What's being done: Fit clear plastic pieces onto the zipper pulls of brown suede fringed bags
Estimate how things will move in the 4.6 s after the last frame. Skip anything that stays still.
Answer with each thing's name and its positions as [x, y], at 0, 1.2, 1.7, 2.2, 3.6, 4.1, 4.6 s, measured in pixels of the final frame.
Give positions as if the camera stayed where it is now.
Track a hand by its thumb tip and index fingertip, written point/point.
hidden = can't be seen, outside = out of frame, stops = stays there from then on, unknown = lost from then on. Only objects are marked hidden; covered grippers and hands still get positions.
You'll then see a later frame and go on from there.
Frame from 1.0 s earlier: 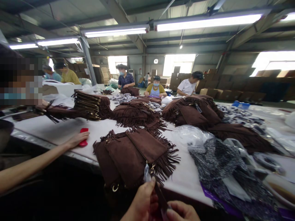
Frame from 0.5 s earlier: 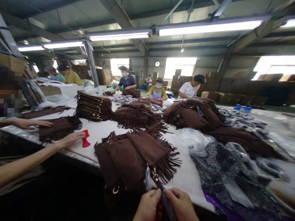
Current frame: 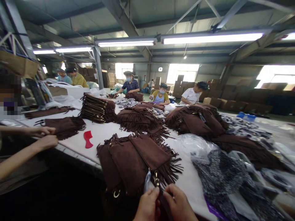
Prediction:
brown wrist strap with gold clasp: [161, 194] [163, 190] [164, 193] [163, 188] [161, 188] [159, 186] [158, 185]
clear plastic sleeve: [166, 207] [164, 195] [164, 192] [164, 189] [161, 184] [159, 181] [158, 183]
left hand: [160, 186]/[160, 192] [159, 175]/[160, 178] [158, 177]/[161, 180] [156, 177]/[159, 181] [156, 183]/[158, 187] [154, 177]/[155, 182] [159, 186]/[158, 191]
right hand: [166, 192]/[167, 198] [168, 180]/[165, 178] unknown

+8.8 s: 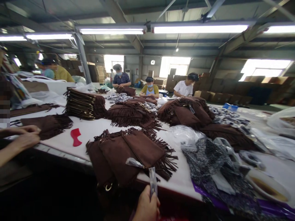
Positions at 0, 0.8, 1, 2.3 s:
brown wrist strap with gold clasp: [153, 187] [153, 186] [152, 187] [145, 191]
clear plastic sleeve: [153, 181] [153, 180] [150, 182] [146, 187]

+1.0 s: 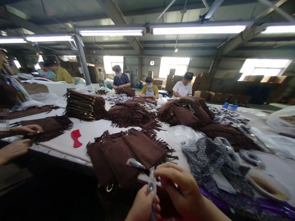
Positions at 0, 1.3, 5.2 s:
brown wrist strap with gold clasp: [153, 188] [146, 192] [146, 189]
clear plastic sleeve: [152, 182] [147, 187] [147, 181]
right hand: [163, 188]/[155, 184] [149, 188]/[148, 188] [146, 185]/[149, 192]

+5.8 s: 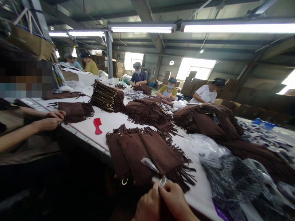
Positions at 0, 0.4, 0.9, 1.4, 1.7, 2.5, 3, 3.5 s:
brown wrist strap with gold clasp: [160, 193] [161, 193] [162, 195] [163, 194] [160, 199] [164, 197] stops
left hand: [157, 196]/[157, 185] [159, 192]/[163, 196] [163, 191]/[165, 197] [166, 192]/[165, 197] [162, 191]/[163, 203] [166, 196]/[165, 207] [161, 196]/[161, 194] [162, 193]/[163, 200]
right hand: [160, 187]/[162, 195] [165, 193]/[161, 197] [166, 196]/[166, 196] [166, 195]/[165, 196] [166, 194]/[165, 194] [164, 192]/[164, 202] [167, 193]/[163, 200] [163, 192]/[161, 200]

